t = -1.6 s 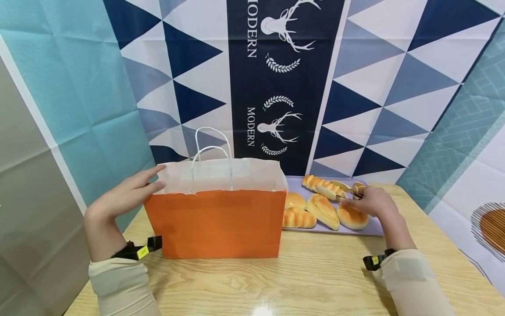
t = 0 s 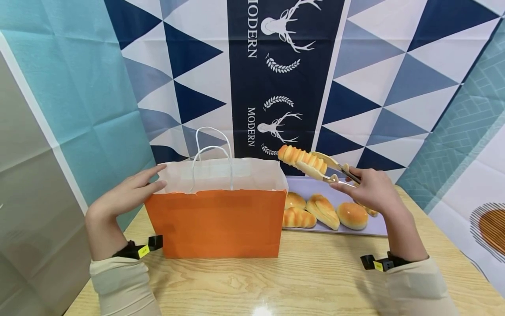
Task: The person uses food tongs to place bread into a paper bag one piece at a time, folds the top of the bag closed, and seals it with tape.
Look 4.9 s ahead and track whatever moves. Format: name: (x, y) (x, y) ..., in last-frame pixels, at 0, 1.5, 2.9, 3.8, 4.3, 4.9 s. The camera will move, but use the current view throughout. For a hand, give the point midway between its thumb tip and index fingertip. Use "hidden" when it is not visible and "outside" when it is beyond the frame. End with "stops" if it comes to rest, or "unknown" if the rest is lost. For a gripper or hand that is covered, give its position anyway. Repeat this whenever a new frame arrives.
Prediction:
metal tongs with cream tips: (336, 173) (312, 170) (291, 176) (292, 177) (307, 170) (341, 162)
long ridged bread roll: (302, 160) (266, 148) (243, 157) (249, 180) hidden hidden
right hand: (347, 177) (322, 180) (298, 181) (299, 183) (314, 178) (347, 169)

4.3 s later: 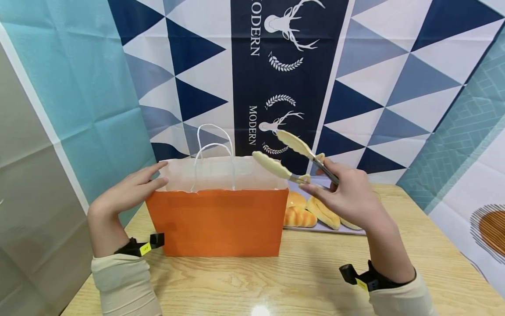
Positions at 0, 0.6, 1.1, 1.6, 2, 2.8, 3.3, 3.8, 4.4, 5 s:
metal tongs with cream tips: (310, 169) (343, 162) (362, 178) (372, 195) (375, 199) (376, 199) (368, 188) (353, 175) (343, 167) (328, 168)
striped croissant: (368, 199) (368, 199) (368, 199) (368, 199) (368, 199) (367, 195) (358, 183) (339, 169) (323, 160) (303, 159)
right hand: (316, 178) (349, 169) (370, 187) (382, 205) (386, 206) (389, 204) (382, 189) (365, 180) (353, 173) (336, 173)

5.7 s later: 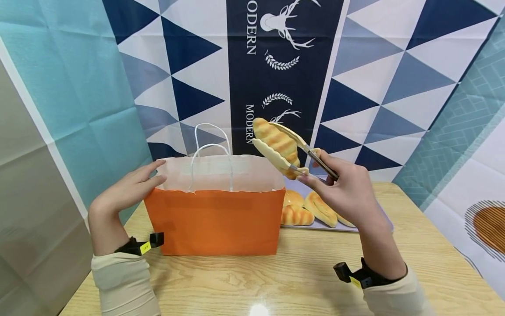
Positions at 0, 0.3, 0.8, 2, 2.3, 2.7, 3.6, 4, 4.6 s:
metal tongs with cream tips: (307, 162) (297, 161) (283, 166) (292, 164) (309, 162) (329, 171) (349, 196) (348, 209) (346, 213)
striped croissant: (277, 147) (266, 146) (253, 154) hidden hidden hidden hidden hidden hidden
right hand: (314, 167) (304, 168) (291, 170) (297, 171) (315, 169) (334, 180) (361, 204) (362, 217) (361, 219)

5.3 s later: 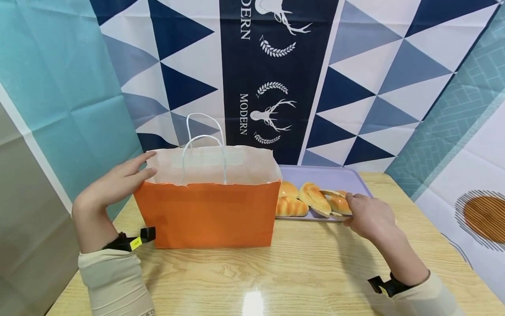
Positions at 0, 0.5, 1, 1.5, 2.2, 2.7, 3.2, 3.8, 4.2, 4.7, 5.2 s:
metal tongs with cream tips: (339, 205) (339, 201) (334, 182) (327, 167) (296, 159) (273, 162) (249, 167) (242, 171) (243, 175) (243, 174) (256, 170)
oval twisted bread: (315, 198) (313, 192) (303, 164) (290, 140) (252, 126) (226, 130) (202, 140) (194, 148) (192, 155) (189, 181) hidden
right hand: (354, 214) (356, 207) (349, 189) (341, 173) (307, 162) (285, 164) (263, 168) (253, 174) (254, 177) (253, 179) (266, 172)

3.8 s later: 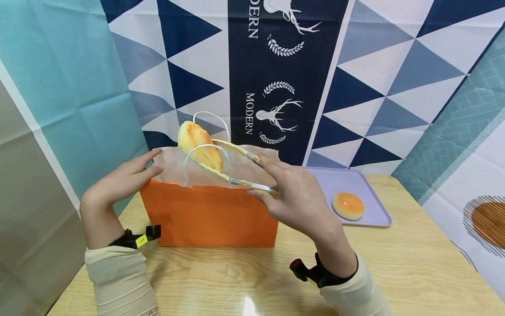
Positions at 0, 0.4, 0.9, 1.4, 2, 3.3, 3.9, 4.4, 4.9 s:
metal tongs with cream tips: (249, 172) (249, 175) (249, 175) (262, 171) (319, 158) (342, 190) (338, 204) (333, 208) (332, 207)
oval twisted bread: (200, 147) (198, 154) (195, 181) hidden hidden hidden hidden hidden hidden
right hand: (259, 175) (260, 178) (259, 180) (272, 174) (328, 163) (354, 193) (349, 205) (343, 209) (348, 216)

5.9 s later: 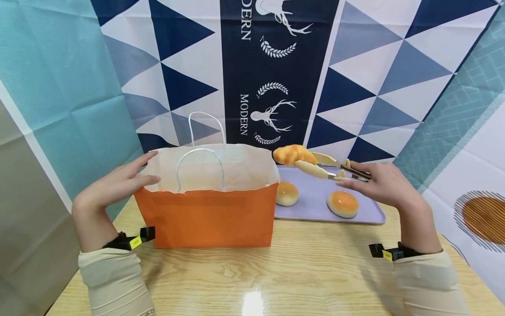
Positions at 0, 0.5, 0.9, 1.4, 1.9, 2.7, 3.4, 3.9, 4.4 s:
metal tongs with cream tips: (341, 170) (332, 156) (315, 158) (292, 160) (282, 164) (291, 162) (319, 150) (323, 161) (313, 181)
golden ridged bread roll: (294, 155) (286, 132) (265, 134) (240, 137) (227, 141) (253, 185) stops
right hand: (352, 175) (341, 162) (324, 163) (302, 164) (291, 168) (296, 165) (326, 157) (330, 167) (322, 184)

